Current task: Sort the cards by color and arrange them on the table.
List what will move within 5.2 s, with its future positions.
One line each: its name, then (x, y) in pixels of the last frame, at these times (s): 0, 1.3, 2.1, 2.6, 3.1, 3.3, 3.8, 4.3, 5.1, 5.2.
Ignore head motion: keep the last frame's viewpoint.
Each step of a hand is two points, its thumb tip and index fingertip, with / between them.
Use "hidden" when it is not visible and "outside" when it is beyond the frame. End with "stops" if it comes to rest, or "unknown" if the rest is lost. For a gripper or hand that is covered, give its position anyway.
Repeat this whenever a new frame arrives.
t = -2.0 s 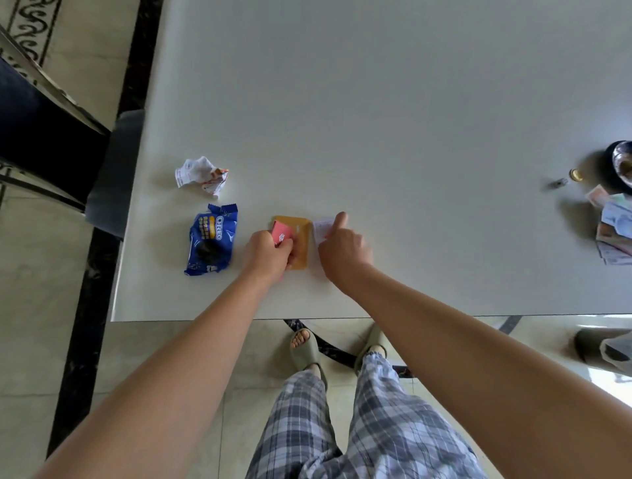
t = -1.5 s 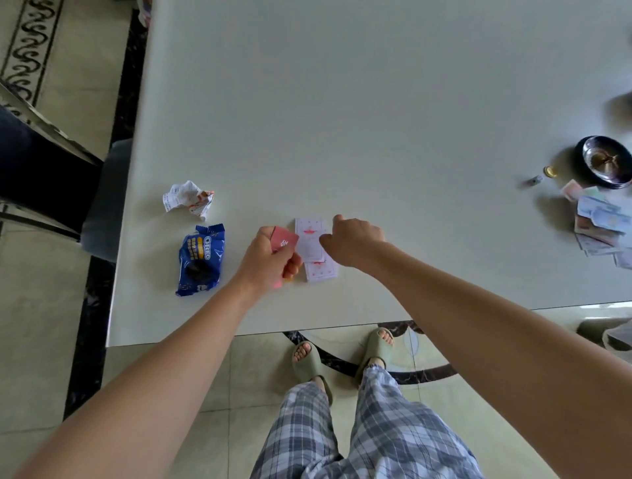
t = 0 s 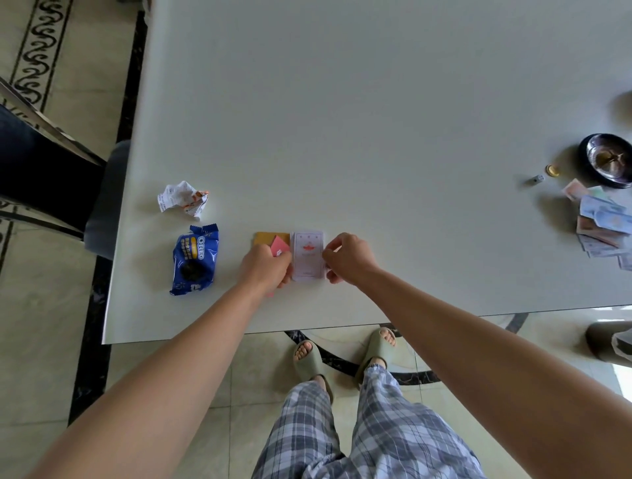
red card stack: (279, 247) (342, 256) (327, 247) stops
multicolored play money stack: (601, 210) (601, 210) (601, 210) (604, 213) (597, 213) (594, 214) (596, 219) (597, 224) (629, 222) outside
left hand: (285, 255)/(291, 267) (325, 257)/(335, 237) (511, 235)/(517, 232) (590, 209)/(578, 180) (589, 225)/(578, 184) (585, 227)/(583, 190) (583, 229)/(588, 200) (583, 243)/(590, 212) (625, 230)/outside outside/(624, 176)
right hand: (331, 253)/(327, 258) (349, 232)/(350, 233) (575, 239)/(564, 233) (622, 228)/(627, 210) (606, 227)/(617, 209) (599, 232)/(614, 212) (598, 233)/(610, 211) (597, 239)/(611, 216) (631, 235)/(631, 222) outside

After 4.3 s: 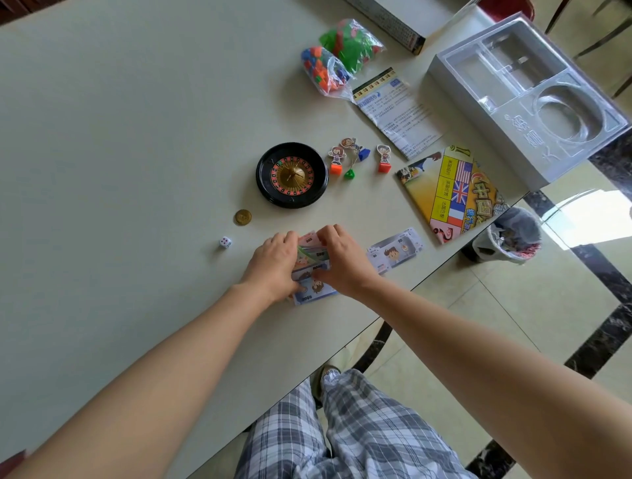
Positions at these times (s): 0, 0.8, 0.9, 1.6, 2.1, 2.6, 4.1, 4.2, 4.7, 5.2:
multicolored play money stack: (310, 253) (316, 253) (331, 247) (392, 229) (424, 227) (413, 226) (306, 256) (282, 271) (160, 330) (172, 344)
bunch of gray play banknotes: (313, 288) (313, 288) (313, 288) (331, 267) (338, 269) (338, 268) (309, 290) stops
left hand: (304, 284)/(295, 246) (311, 269)/(303, 230) (301, 248)/(283, 210) (332, 282)/(309, 251) (334, 286)/(310, 253) (333, 285)/(312, 253) (308, 244)/(312, 230) (271, 258)/(282, 241) (157, 356)/(124, 332) (170, 360)/(142, 345)
right hand: (314, 271)/(318, 236) (323, 267)/(318, 252) (337, 250)/(334, 231) (394, 238)/(400, 223) (428, 232)/(434, 221) (416, 230)/(419, 221) (314, 266)/(312, 269) (293, 281)/(292, 285) (184, 322)/(165, 313) (195, 342)/(177, 325)

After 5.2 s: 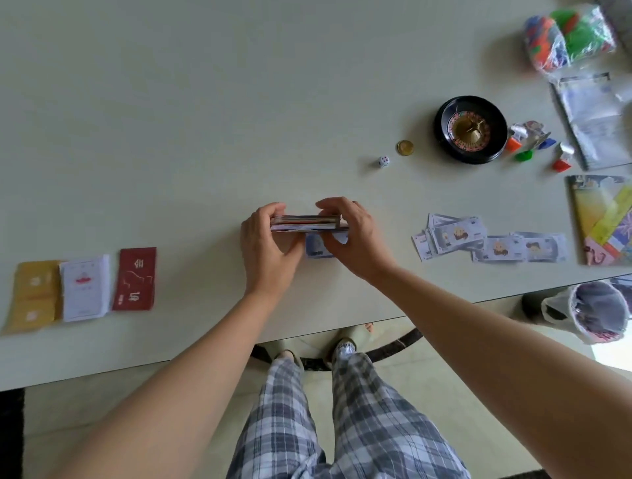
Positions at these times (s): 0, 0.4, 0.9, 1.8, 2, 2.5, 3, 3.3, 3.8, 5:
multicolored play money stack: (308, 223) (296, 207) (309, 210) (346, 191) (350, 223) (347, 212) (322, 216) (292, 218) (235, 227) (216, 240)
blue play banknote: (322, 246) (322, 246) (322, 246) (335, 245) (334, 248) (335, 226) (310, 225) (284, 219) (222, 231) (223, 247)
left hand: (303, 236)/(285, 210) (303, 196)/(274, 191) (303, 218)/(287, 192) (315, 264)/(309, 233) (319, 260)/(306, 234) (316, 229)/(319, 227) (301, 214)/(280, 209) (281, 208)/(261, 196) (249, 225)/(253, 220) (240, 239)/(234, 225)
right hand: (326, 232)/(318, 210) (317, 215)/(307, 201) (317, 228)/(314, 195) (352, 198)/(349, 199) (354, 227)/(352, 226) (349, 218)/(345, 221) (324, 222)/(315, 224) (291, 219)/(289, 225) (249, 216)/(258, 219) (252, 238)/(244, 227)

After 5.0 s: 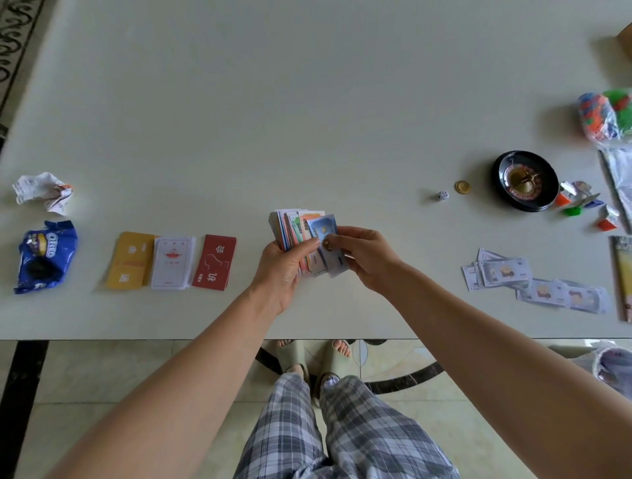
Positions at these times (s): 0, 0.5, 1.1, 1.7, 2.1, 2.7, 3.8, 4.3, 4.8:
multicolored play money stack: (298, 239) (271, 249) (227, 255) (203, 262) (234, 264) (248, 258) (275, 262) (300, 257) (320, 260)
blue play banknote: (329, 243) (322, 247) (276, 256) (260, 262) hidden hidden hidden (259, 262) (259, 262)
orange play banknote: hidden hidden (239, 252) (215, 263) (254, 268) (308, 263) (300, 260) stops
green play banknote: hidden hidden hidden hidden hidden (259, 263) (331, 262) hidden hidden
teal play banknote: hidden hidden hidden hidden hidden hidden (287, 269) (334, 257) (362, 266)
red play banknote: hidden hidden hidden hidden hidden hidden hidden (311, 263) (333, 267)
left hand: (318, 241)/(316, 229) (298, 259)/(292, 243) (254, 261)/(244, 247) (225, 264)/(221, 255) (257, 269)/(255, 258) (260, 265)/(258, 251) (291, 268)/(286, 255) (315, 257)/(315, 249) (338, 261)/(331, 251)
right hand: (328, 243)/(322, 232) (320, 242)/(325, 243) (272, 255)/(275, 258) (264, 260)/(276, 248) (251, 251)/(259, 258) (314, 257)/(318, 253) (335, 258)/(345, 255) (339, 259)/(347, 260) (361, 251)/(373, 252)

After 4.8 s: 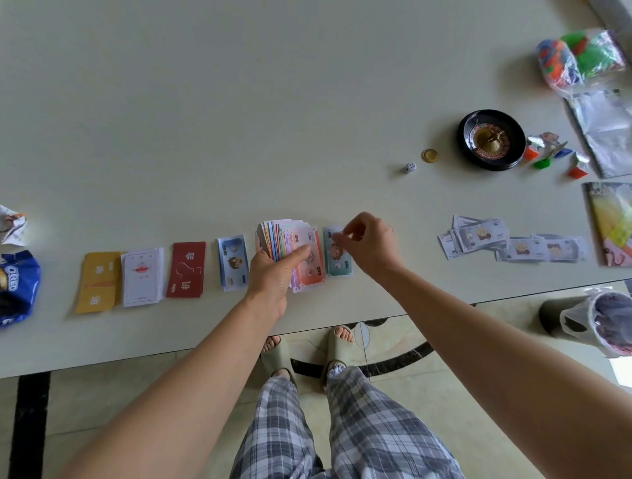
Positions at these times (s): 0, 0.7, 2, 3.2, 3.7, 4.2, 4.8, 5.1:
multicolored play money stack: (292, 251) (310, 246) (345, 230) (383, 232) (399, 231) (395, 219) (369, 189) (394, 183)
red play banknote: (307, 256) (364, 248) stops
purple play banknote: hidden (326, 252) (390, 234) hidden hidden (398, 244) stops
indigo play banknote: hidden hidden (367, 236) (427, 246) (437, 238) stops
gray play banknote: hidden hidden hidden (396, 239) (415, 239) (457, 230) (436, 204) (471, 206)
left hand: (310, 249)/(302, 240) (328, 249)/(321, 242) (365, 237)/(360, 230) (402, 237)/(398, 233) (421, 239)/(415, 232) (409, 224)/(410, 219) (367, 188)/(354, 168) (400, 182)/(405, 164)
right hand: (334, 236)/(346, 235) (371, 241)/(381, 236) (391, 236)/(393, 235) (424, 245)/(438, 242) (420, 223)/(423, 232) (470, 214)/(466, 220) (449, 186)/(444, 194) (489, 205)/(493, 197)

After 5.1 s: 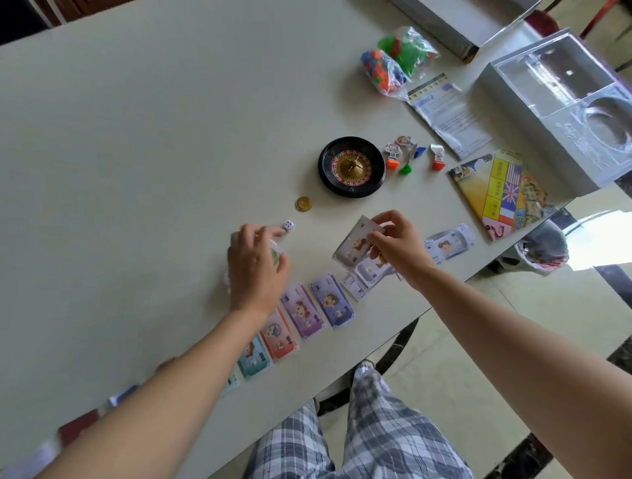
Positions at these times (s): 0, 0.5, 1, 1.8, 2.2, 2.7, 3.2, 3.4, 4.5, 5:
multicolored play money stack: (274, 256) (253, 265) stops
gray play banknote: (357, 243) (386, 259) (381, 264) (378, 263) (399, 230) (401, 248) (404, 250) (402, 255) (433, 250) (431, 248)
bunch of gray play banknotes: (367, 274) (405, 266) (401, 267) (396, 267) (403, 260) (406, 261) (407, 264) (410, 266) (456, 257) (459, 259)
left hand: (279, 253)/(276, 233) (380, 274)/(360, 241) (375, 273)/(357, 246) (374, 276)/(357, 247) (380, 278)/(359, 251) (379, 270)/(364, 259) (379, 279)/(364, 262) (377, 279)/(367, 266) (416, 261)/(411, 251) (406, 277)/(409, 262)
right hand: (371, 236)/(372, 226) (400, 256)/(401, 230) (384, 268)/(373, 244) (382, 262)/(376, 251) (407, 240)/(408, 236) (406, 259)/(400, 244) (408, 258)/(401, 245) (405, 261)/(404, 253) (436, 256)/(427, 229) (443, 249)/(433, 236)

